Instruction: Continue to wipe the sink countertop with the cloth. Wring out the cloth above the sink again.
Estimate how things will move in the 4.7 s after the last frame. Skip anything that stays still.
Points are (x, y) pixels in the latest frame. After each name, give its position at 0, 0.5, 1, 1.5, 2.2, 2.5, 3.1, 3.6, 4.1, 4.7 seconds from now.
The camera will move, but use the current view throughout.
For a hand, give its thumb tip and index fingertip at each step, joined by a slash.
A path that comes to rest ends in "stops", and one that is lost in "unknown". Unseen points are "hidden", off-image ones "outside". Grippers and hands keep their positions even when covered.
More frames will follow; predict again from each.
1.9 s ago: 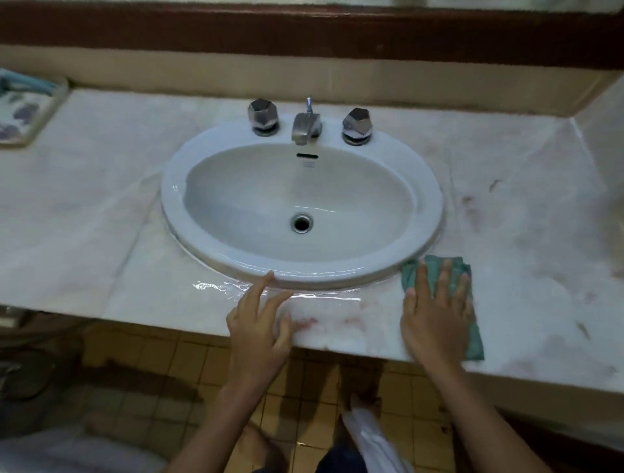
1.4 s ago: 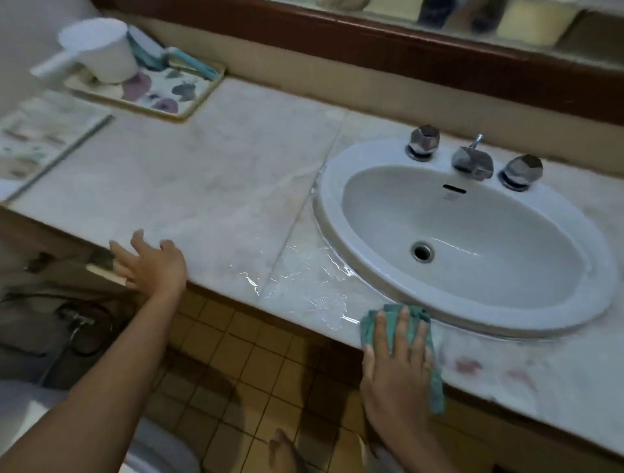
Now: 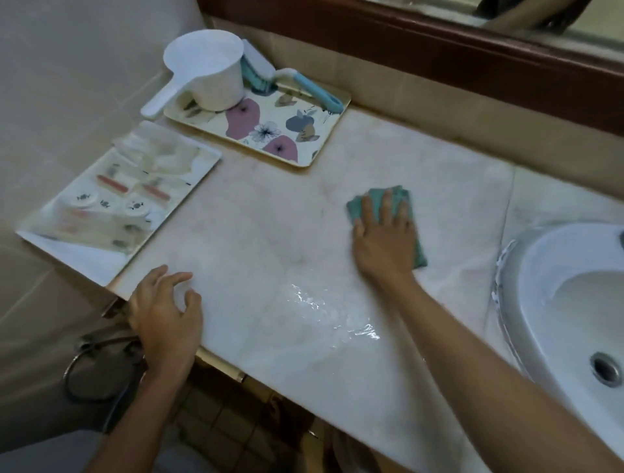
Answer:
green cleaning cloth: (387, 222) (381, 221) (272, 313) (418, 388) outside outside outside outside outside outside
left hand: (189, 294)/(190, 279) (168, 278)/(179, 264) (159, 265)/(177, 258) (217, 281)/(222, 267) outside outside outside outside outside outside
right hand: (362, 222)/(372, 198) (357, 220)/(363, 194) (245, 334)/(242, 296) (384, 392)/(397, 348) outside outside unknown

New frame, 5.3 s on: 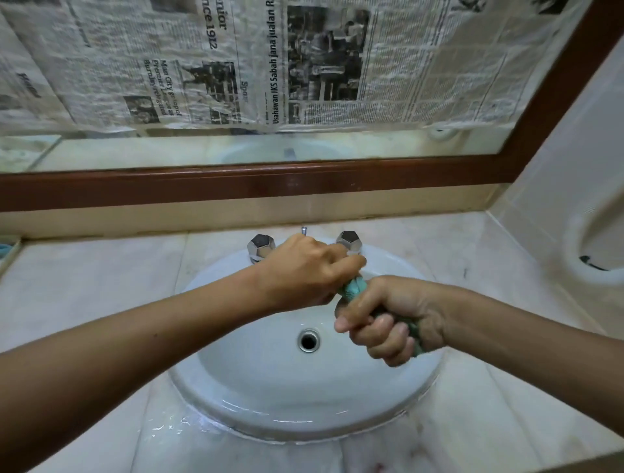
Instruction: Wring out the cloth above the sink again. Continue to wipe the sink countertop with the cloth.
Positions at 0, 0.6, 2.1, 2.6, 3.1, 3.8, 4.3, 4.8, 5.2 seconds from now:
green cleaning cloth: (363, 295) (323, 275) (512, 421) (603, 339) (539, 323) (445, 266) (491, 268) (518, 304) (512, 384)
left hand: (325, 273)/(337, 268) (312, 276)/(307, 278) (521, 395)/(501, 391) (493, 342)/(495, 333) (454, 311)/(425, 288) (455, 300)/(428, 285) (441, 303)/(428, 287) stops
right hand: (342, 332)/(372, 310) (334, 280)/(328, 272) (506, 434)/(508, 416) (610, 370)/(607, 353) (538, 334)/(528, 315) (441, 272)/(434, 256) (481, 272)/(479, 259) (510, 311)/(504, 292) (517, 411)/(496, 370)

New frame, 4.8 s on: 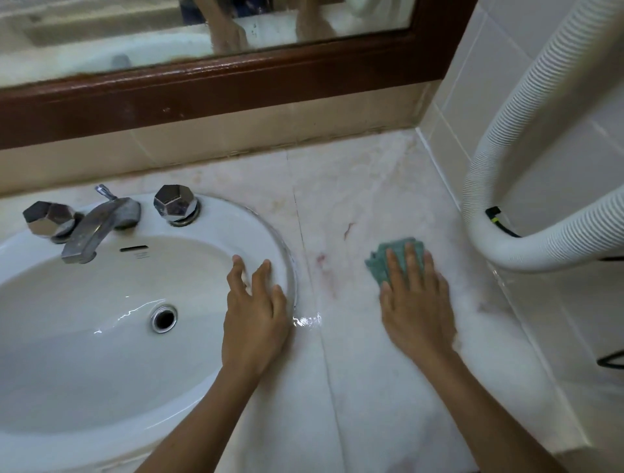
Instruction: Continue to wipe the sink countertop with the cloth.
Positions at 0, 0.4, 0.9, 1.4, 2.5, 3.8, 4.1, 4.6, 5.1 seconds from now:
green cleaning cloth: (404, 273) (349, 392) (307, 417) (307, 385) (386, 321) (348, 395) (529, 399) (269, 446) (348, 395)
left hand: (275, 287)/(270, 261) (276, 287)/(269, 263) (274, 289)/(267, 266) (274, 291)/(266, 268) (274, 295)/(267, 276) (189, 406)/(201, 376) (193, 412)/(202, 383) (192, 409)/(202, 381) (168, 448)/(186, 416)
right hand: (387, 286)/(394, 255) (344, 427)/(332, 373) (290, 458)/(288, 395) (286, 417)/(293, 362) (366, 330)/(386, 294) (328, 412)/(348, 360) (504, 403)/(530, 367) outside/(260, 415) (321, 397)/(355, 358)

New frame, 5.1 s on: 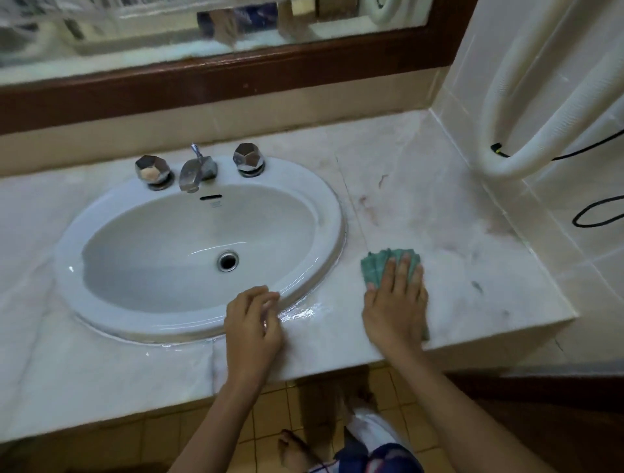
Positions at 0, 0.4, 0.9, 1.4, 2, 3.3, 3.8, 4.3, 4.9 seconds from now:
green cleaning cloth: (394, 285) (299, 343) (155, 381) (306, 334) (232, 370) (17, 353) (36, 352) (23, 269) (58, 345)
left hand: (268, 312)/(276, 296) (145, 413)/(139, 393) (158, 432)/(109, 408) (150, 437)/(109, 405) (138, 440)/(108, 406) outside (78, 349)/(65, 320) (48, 262)/(35, 243) (92, 341)/(74, 317)
right hand: (375, 285)/(397, 262) (283, 365)/(289, 319) (135, 412)/(136, 365) (306, 353)/(301, 315) (217, 397)/(212, 352) outside/(6, 326) (104, 322)/(121, 303) (126, 324)/(127, 319) (120, 324)/(124, 315)

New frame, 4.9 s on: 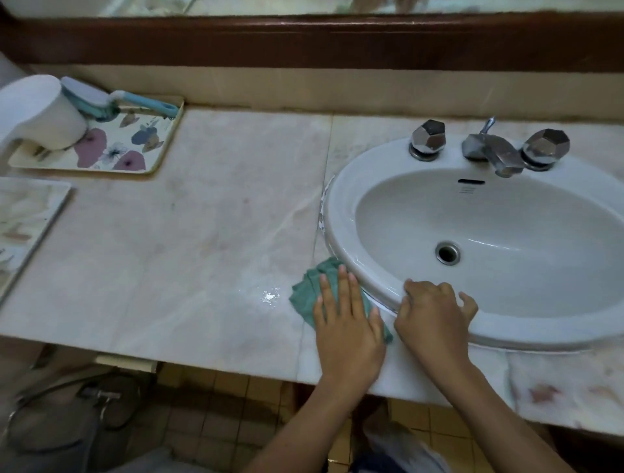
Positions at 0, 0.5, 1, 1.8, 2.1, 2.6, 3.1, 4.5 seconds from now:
green cleaning cloth: (334, 300) (190, 236) (229, 315) (142, 303) (113, 234) (286, 275) (284, 245) (291, 144)
left hand: (373, 308)/(349, 277) (219, 232)/(198, 212) (255, 335)/(254, 291) (169, 316)/(171, 278) (147, 226)/(129, 210) (295, 303)/(310, 267) (318, 258)/(304, 226) (311, 155)/(312, 134)
right hand: (412, 302)/(404, 292) (371, 290)/(373, 259) (350, 296)/(342, 271) (300, 302)/(298, 284) (302, 301)/(300, 283) (381, 292)/(406, 271) (390, 295)/(403, 286) (348, 257)/(360, 261)

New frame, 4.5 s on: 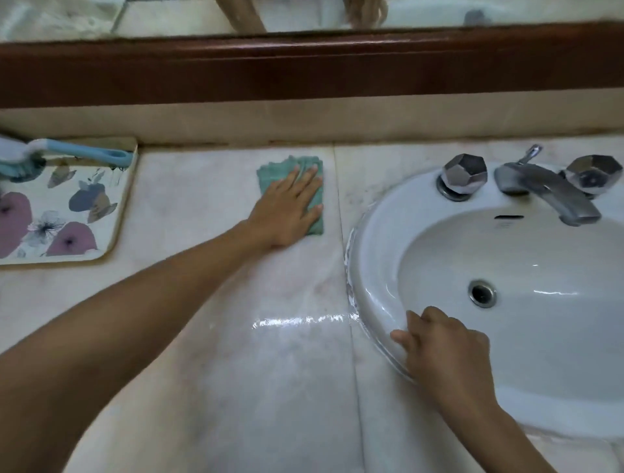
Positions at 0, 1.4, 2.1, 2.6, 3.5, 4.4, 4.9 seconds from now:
green cleaning cloth: (292, 191) (102, 352) (154, 327) (17, 383) (32, 457) (55, 326) (187, 325)
left hand: (320, 204)/(315, 175) (145, 331)/(115, 312) (197, 323)/(170, 292) (71, 362)/(36, 341) (90, 458)/(74, 405) (97, 336)/(93, 291) (230, 345)/(220, 300)
right hand: (396, 342)/(416, 350) (369, 365)/(364, 324) (294, 424)/(290, 394) (287, 422)/(295, 395) (276, 437)/(278, 391) (289, 401)/(297, 367) (293, 400)/(302, 368)

